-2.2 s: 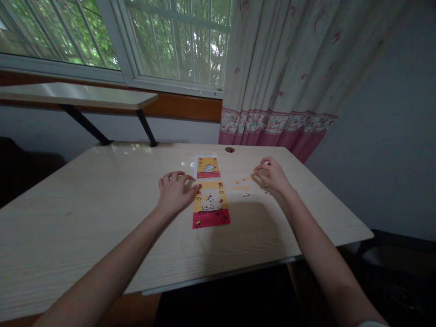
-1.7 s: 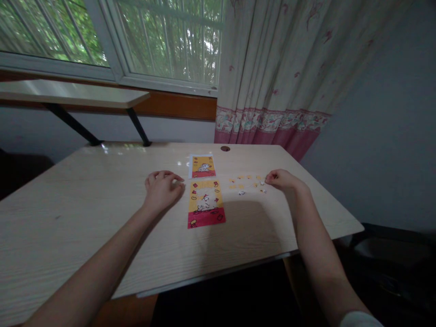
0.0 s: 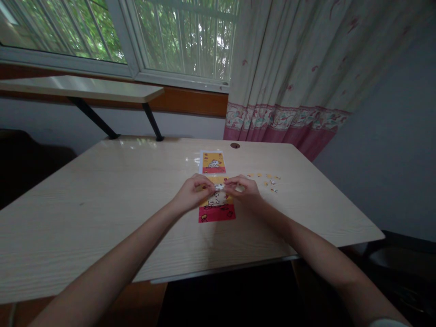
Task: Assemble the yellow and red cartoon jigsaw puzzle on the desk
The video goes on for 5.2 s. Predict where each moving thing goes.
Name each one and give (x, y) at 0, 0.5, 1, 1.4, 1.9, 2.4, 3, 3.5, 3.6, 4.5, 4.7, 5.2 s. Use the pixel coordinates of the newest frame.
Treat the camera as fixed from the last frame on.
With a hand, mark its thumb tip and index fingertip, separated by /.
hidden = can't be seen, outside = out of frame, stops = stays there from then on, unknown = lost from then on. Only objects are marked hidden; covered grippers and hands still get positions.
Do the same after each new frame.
white puzzle piece with black lines: (220, 187) (221, 187) (220, 194) (220, 194) stops
yellow and white puzzle piece: (278, 177) (278, 177) (278, 177) (278, 177) (278, 177) (278, 177) (278, 177) (278, 177) (278, 177) (276, 177) (276, 176) (240, 175)
left hand: (214, 189)/(214, 191) (209, 182)/(211, 184) (206, 187)/(203, 176) (213, 195)/(205, 178) (212, 195)/(205, 178) (212, 196)/(206, 179) (213, 194)/(204, 176) (208, 186)/(201, 173) (202, 181)/(198, 172) (200, 183)/(198, 181) (201, 182)/(199, 182) (207, 186)/(209, 187)
right hand: (223, 190)/(224, 186) (224, 189)/(224, 190) (222, 197)/(222, 197) (221, 198)/(222, 197) (222, 198)/(222, 197) (223, 198)/(223, 200) (223, 199)/(222, 200) (229, 198)/(226, 198) (245, 187)/(242, 188) (278, 179)/(276, 178) (278, 179)/(276, 178) (247, 174)/(246, 172)

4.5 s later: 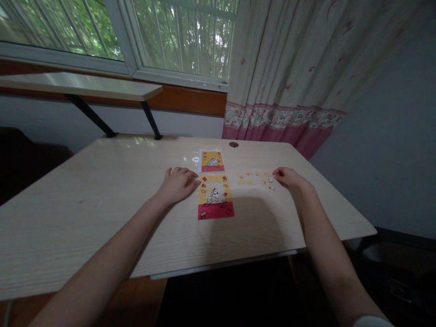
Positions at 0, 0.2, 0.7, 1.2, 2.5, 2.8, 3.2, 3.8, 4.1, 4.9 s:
yellow and white puzzle piece: (274, 175) (274, 175) (239, 174) (220, 193) (218, 186) (215, 191) (253, 172) (267, 174) stops
left hand: (199, 181)/(197, 179) (199, 181)/(197, 180) (206, 184)/(208, 185) (219, 198)/(219, 199) (211, 185)/(213, 186) (200, 182)/(201, 180) stops
right hand: (276, 177)/(274, 176) (276, 177)/(274, 177) (245, 173)/(244, 171) (220, 195)/(224, 189) (219, 195)/(219, 188) (217, 197)/(217, 191) (255, 176)/(254, 172) (273, 178)/(270, 178) (276, 176)/(274, 177) (266, 184)/(264, 181)

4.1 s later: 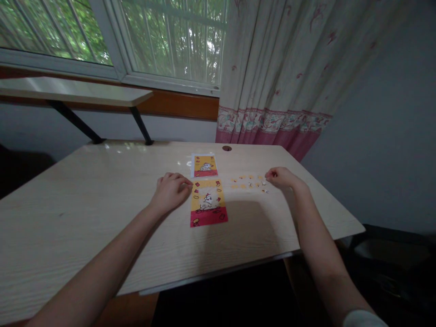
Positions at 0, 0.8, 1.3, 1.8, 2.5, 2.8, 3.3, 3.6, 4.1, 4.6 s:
yellow puzzle piece with dark markings: (258, 184) (258, 184) (213, 195) (210, 192) (208, 196) (205, 199) stops
left hand: (191, 187)/(191, 187) (191, 186)/(191, 187) (209, 198)/(209, 199) (204, 192)/(205, 194) (197, 190)/(191, 176) (199, 198)/(191, 180) stops
right hand: (270, 179)/(268, 179) (260, 187)/(258, 184) (214, 194)/(215, 191) (213, 196)/(212, 187) (207, 204)/(209, 198) (205, 206)/(206, 199) (205, 205)/(206, 199) (207, 204)/(208, 201) (205, 204)/(206, 199) (205, 206)/(204, 205)

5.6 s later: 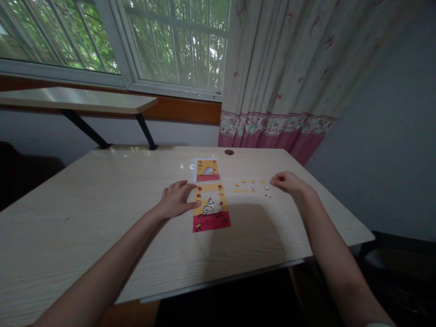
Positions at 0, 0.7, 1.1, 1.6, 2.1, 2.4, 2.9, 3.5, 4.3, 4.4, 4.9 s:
white, black and yellow puzzle piece: (268, 195) (268, 195) (268, 195) (268, 195) (268, 195) (268, 195) (267, 194) (261, 190) stops
left hand: (199, 203)/(194, 188) (205, 203)/(194, 183) (204, 201)/(192, 181) (204, 199)/(192, 182) (203, 196)/(192, 183) (201, 194)/(191, 181) stops
right hand: (271, 182)/(273, 185) (260, 185)/(261, 186) (273, 182)/(274, 185) (255, 180)/(252, 177) (237, 185)/(234, 183) (261, 178)/(259, 180) (270, 195)/(269, 193) (261, 192)/(265, 194) (267, 187)/(267, 188) (267, 188)/(268, 189) (252, 180)/(251, 179)

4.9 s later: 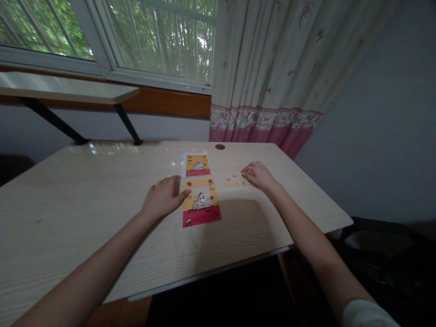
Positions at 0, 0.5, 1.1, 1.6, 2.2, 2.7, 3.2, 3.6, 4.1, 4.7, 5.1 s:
yellow puzzle piece: (235, 176) (236, 176) (233, 173) (208, 196) (206, 188) (221, 172) (235, 174) stops
yellow puzzle piece with a small mark: (244, 176) (244, 176) (244, 176) (244, 176) (244, 176) (244, 176) (244, 176) (244, 176) (243, 176) (208, 193) (208, 193)
left hand: (189, 190)/(181, 178) (189, 190)/(180, 178) (189, 188)/(180, 176) (207, 199)/(207, 200) (200, 191)/(199, 194) (194, 186)/(195, 187) (186, 186)/(188, 188) (187, 186)/(188, 188) (186, 187)/(189, 190) (203, 196)/(204, 198) (203, 197)/(204, 198)
right hand: (244, 174)/(242, 174) (237, 177)/(238, 176) (236, 175)/(233, 174) (209, 196)/(213, 195) (210, 194)/(210, 186) (224, 177)/(224, 173) (238, 174)/(241, 173) (246, 175)/(246, 174) (244, 178)/(245, 177) (210, 195)/(209, 193) (210, 191)/(209, 189)

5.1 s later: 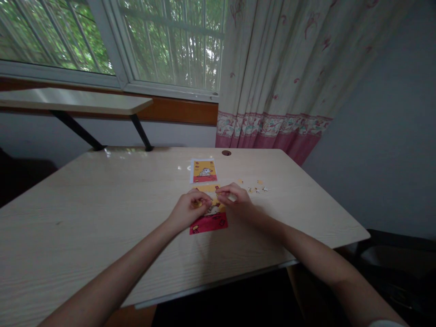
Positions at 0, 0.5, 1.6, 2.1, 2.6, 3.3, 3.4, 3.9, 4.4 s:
yellow puzzle piece with a small mark: (215, 200) (214, 196) (212, 198) (218, 205) (217, 207) (215, 209) (215, 209) (214, 205) (212, 197)
left hand: (210, 203)/(211, 204) (209, 198)/(209, 200) (206, 199)/(208, 201) (208, 204)/(211, 206) (206, 207)/(208, 209) (203, 211)/(212, 213) (203, 211)/(213, 214) (213, 207)/(215, 204) (213, 199)/(210, 195)
right hand: (217, 198)/(216, 195) (215, 201)/(217, 195) (215, 202)/(214, 197) (221, 205)/(222, 204) (220, 209)/(222, 208) (220, 209)/(221, 209) (220, 210)/(221, 209) (218, 205)/(219, 205) (214, 203)/(218, 198)

